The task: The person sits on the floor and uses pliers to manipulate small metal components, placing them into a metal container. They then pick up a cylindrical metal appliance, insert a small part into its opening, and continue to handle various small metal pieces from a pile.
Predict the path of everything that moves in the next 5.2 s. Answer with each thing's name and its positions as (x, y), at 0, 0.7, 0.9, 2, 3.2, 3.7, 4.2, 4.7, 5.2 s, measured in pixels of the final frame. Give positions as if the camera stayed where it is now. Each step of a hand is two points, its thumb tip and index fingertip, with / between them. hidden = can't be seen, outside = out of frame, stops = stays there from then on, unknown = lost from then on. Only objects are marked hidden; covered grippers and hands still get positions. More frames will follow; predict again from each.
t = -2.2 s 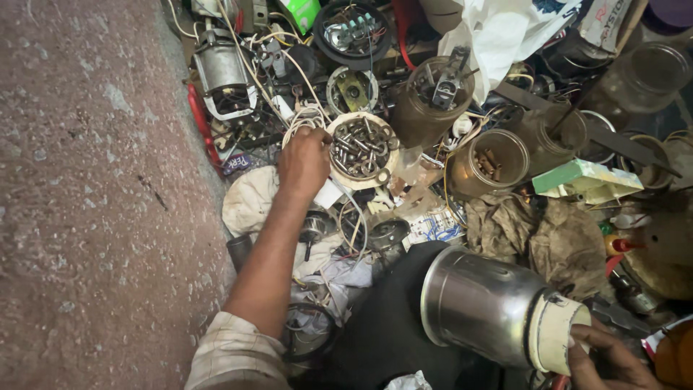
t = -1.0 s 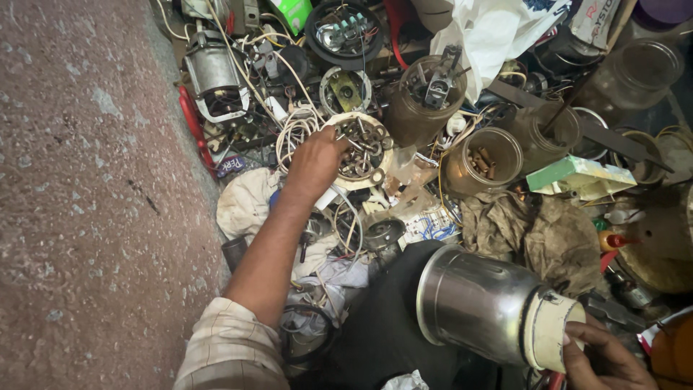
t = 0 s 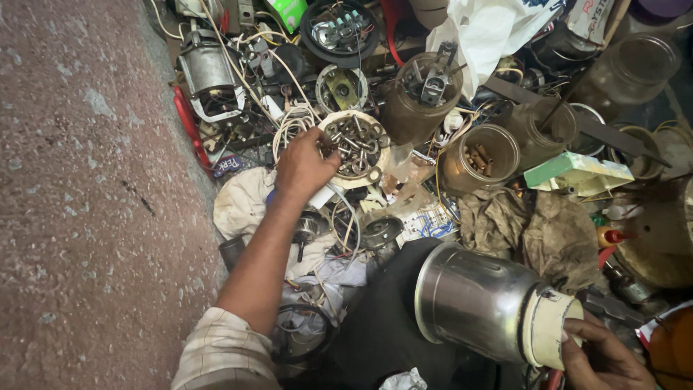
left hand: (334, 157)/(326, 147) (341, 150)/(338, 142) (342, 146)/(335, 145) (324, 147)/(325, 146) (312, 134)/(314, 131) (308, 136)/(309, 134) (308, 139)/(311, 132) (309, 137)/(310, 132) (347, 166)/(342, 163)
right hand: (570, 337)/(567, 329) (568, 340)/(565, 332) (568, 341)/(565, 331) (555, 338)/(557, 332) (562, 339)/(560, 327) stops

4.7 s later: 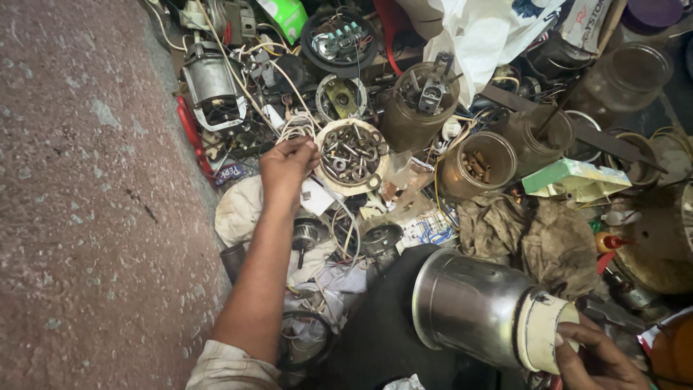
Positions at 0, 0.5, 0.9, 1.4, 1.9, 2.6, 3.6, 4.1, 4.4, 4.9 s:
left hand: (310, 145)/(310, 141) (347, 173)/(342, 170) (322, 154)/(322, 146) (327, 146)/(329, 139) (332, 167)/(329, 160) (325, 140)/(320, 137) (324, 153)/(333, 142) (316, 143)/(317, 134) (328, 149)/(330, 140) (331, 153)/(332, 143)

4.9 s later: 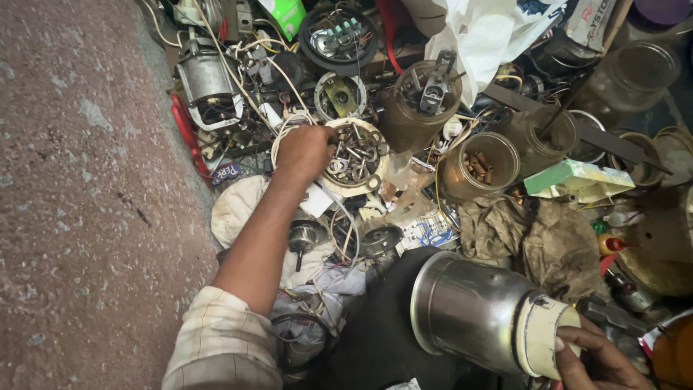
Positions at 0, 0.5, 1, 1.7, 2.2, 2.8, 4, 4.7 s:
left hand: (331, 151)/(331, 141) (319, 137)/(314, 132) (318, 132)/(315, 132) (326, 135)/(321, 135) (323, 133)/(329, 140) (311, 142)/(307, 134) (322, 142)/(315, 138) (336, 152)/(336, 139)

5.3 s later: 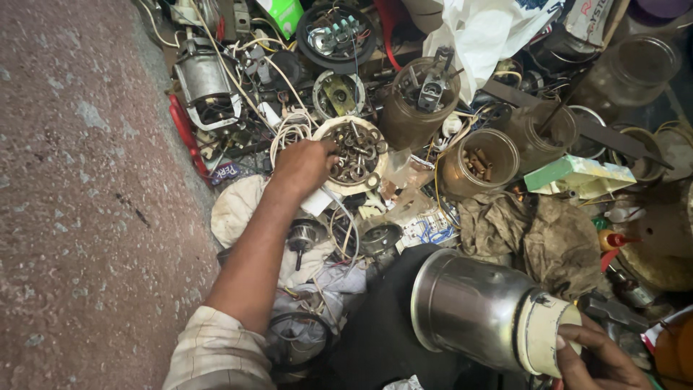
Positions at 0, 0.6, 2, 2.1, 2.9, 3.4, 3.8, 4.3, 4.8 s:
steel mixer jar with cream base: (492, 313) (492, 314) (489, 317) (489, 316) (491, 317) (493, 319) (497, 318) (579, 336) outside
small dark washer: hidden hidden hidden hidden hidden hidden (330, 140) (384, 220) (450, 318)
left hand: (337, 158)/(335, 150) (343, 153)/(341, 144) (328, 145)/(321, 140) (326, 142)/(319, 139) (311, 132)/(311, 131) (332, 143)/(332, 142) (328, 146)/(328, 143) (432, 289)/(429, 276) (447, 302)/(463, 301)
right hand: (562, 340)/(560, 331) (562, 342)/(558, 334) (557, 347)/(558, 337) (556, 347)/(558, 338) (560, 348)/(560, 338) (564, 353)/(562, 341) (567, 359)/(566, 347) outside outside

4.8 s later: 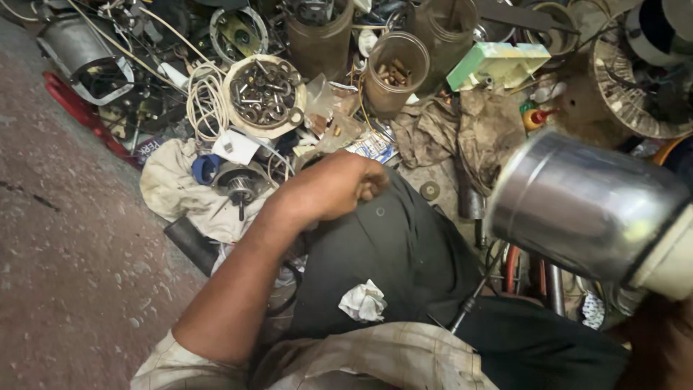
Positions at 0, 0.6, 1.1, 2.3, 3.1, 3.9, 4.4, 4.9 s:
steel mixer jar with cream base: (599, 214) (579, 209) (399, 167) (432, 212) stops
left hand: (361, 195)/(375, 190) (378, 207)/(397, 191) (366, 153)/(378, 141) (279, 97)/(267, 72) (248, 92)/(261, 84) (267, 89)/(279, 84) (242, 87)/(257, 80) (256, 73)/(251, 62)
right hand: (642, 299)/(643, 294) (668, 247)/(684, 246) (488, 178)/(496, 161) (508, 215)/(500, 206) (501, 215)/(493, 203) stops

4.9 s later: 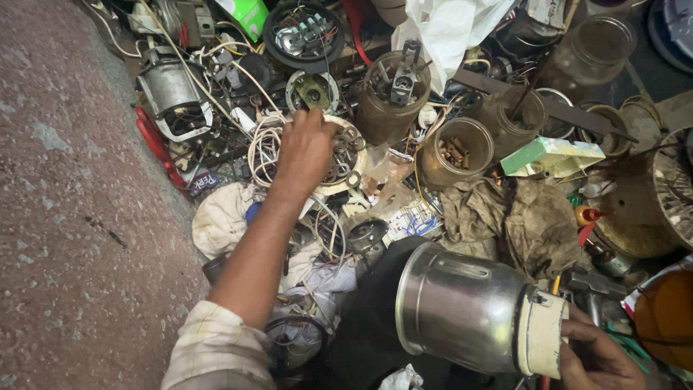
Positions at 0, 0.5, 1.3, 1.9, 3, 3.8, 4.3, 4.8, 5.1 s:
steel mixer jar with cream base: (480, 312) (481, 313) (479, 314) (481, 315) (479, 311) (569, 319) (684, 389) outside outside
small shiny washer: hidden hidden hidden hidden (311, 129) (389, 234) (449, 315) stops
left hand: (334, 142)/(331, 131) (340, 148)/(334, 135) (306, 153)/(317, 143) (343, 152)/(349, 153) (303, 137)/(310, 124) (383, 187)/(389, 180) (431, 304)/(436, 295) (425, 332)/(424, 323) (421, 272)/(420, 262)
right hand: (562, 340)/(557, 328) (563, 341)/(558, 328) (564, 342)/(557, 327) (561, 344)/(557, 330) (554, 339)/(548, 324) (670, 383)/(670, 366) outside outside outside

